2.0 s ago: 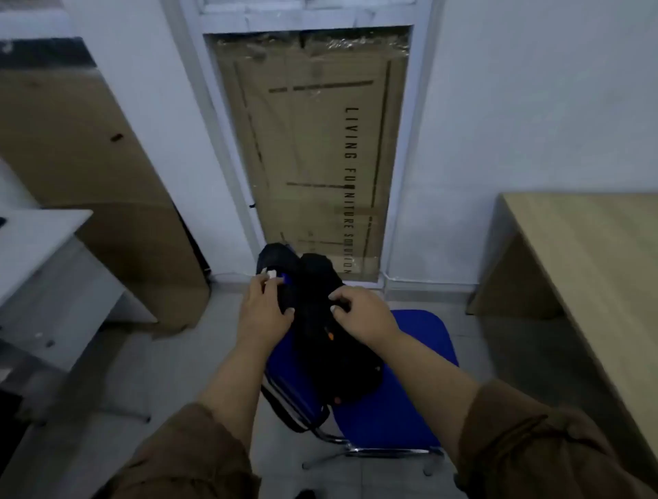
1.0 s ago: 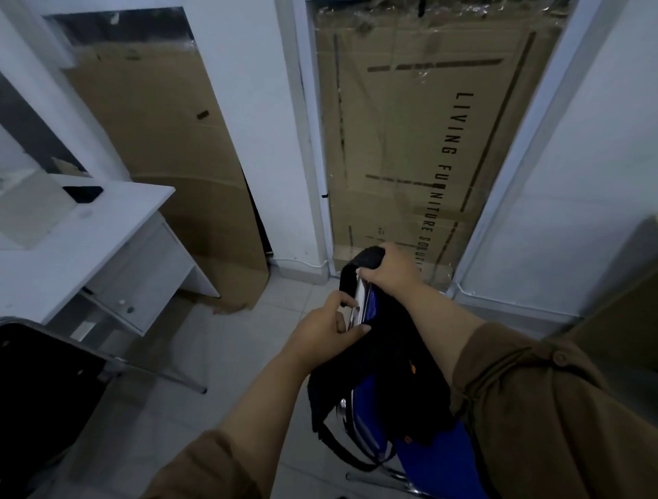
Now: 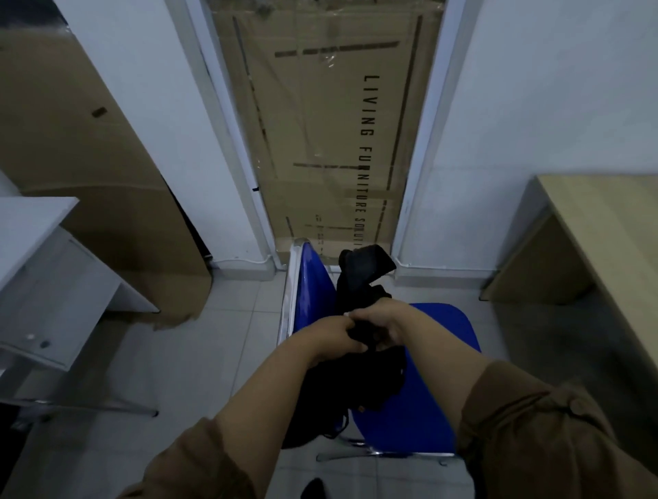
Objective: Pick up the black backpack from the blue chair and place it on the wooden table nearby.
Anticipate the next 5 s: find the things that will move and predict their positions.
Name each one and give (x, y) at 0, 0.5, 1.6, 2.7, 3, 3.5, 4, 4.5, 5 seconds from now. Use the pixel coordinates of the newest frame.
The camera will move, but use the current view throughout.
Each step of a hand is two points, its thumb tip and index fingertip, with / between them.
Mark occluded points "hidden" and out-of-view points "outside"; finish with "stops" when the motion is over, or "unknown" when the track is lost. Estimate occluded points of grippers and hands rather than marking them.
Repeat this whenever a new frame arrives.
black backpack: (360, 360) (387, 349) (558, 401) outside outside outside outside outside outside
left hand: (365, 347)/(364, 339) (373, 288)/(372, 301) (602, 310)/(586, 296) outside outside outside outside outside outside
right hand: (345, 318)/(356, 326) (378, 313)/(381, 305) (652, 369)/outside unknown

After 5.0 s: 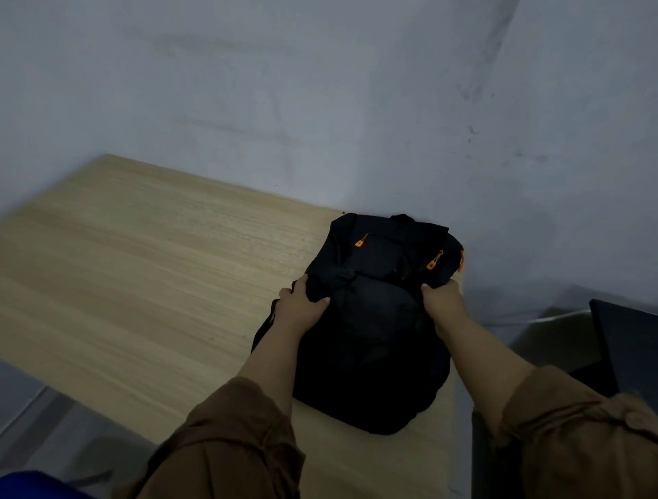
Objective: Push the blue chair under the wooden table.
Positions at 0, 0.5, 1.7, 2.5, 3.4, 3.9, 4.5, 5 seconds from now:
black backpack: (368, 321) (351, 351) hidden hidden (256, 355) stops
blue chair with metal frame: (36, 487) (36, 487) outside outside outside outside outside outside
left hand: (330, 297)/(303, 277) (192, 386)/(203, 375) unknown
right hand: (423, 285)/(439, 285) (273, 368)/(262, 353) unknown

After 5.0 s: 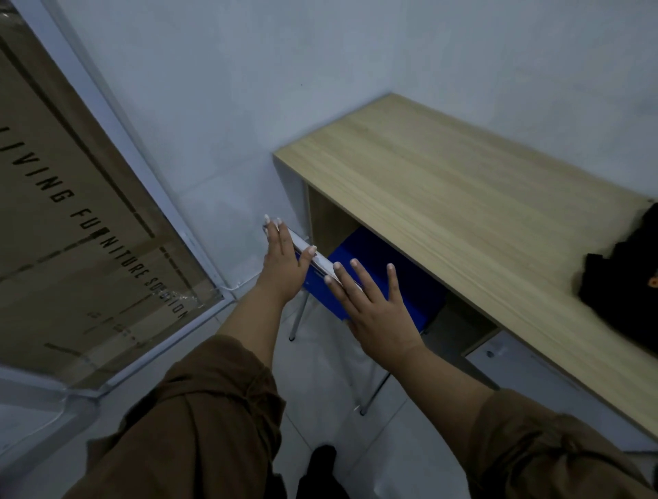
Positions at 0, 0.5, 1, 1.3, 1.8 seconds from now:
blue chair with metal frame: (355, 273) (355, 262) (356, 246) (361, 243) (377, 258)
left hand: (312, 248)/(280, 221) (337, 224)/(305, 200) (351, 203)/(319, 182) (359, 201)/(327, 179) (380, 216)/(373, 216)
right hand: (351, 319)/(335, 274) (377, 291)/(360, 244) (385, 268)/(370, 223) (393, 262)/(376, 217) (402, 263)/(407, 227)

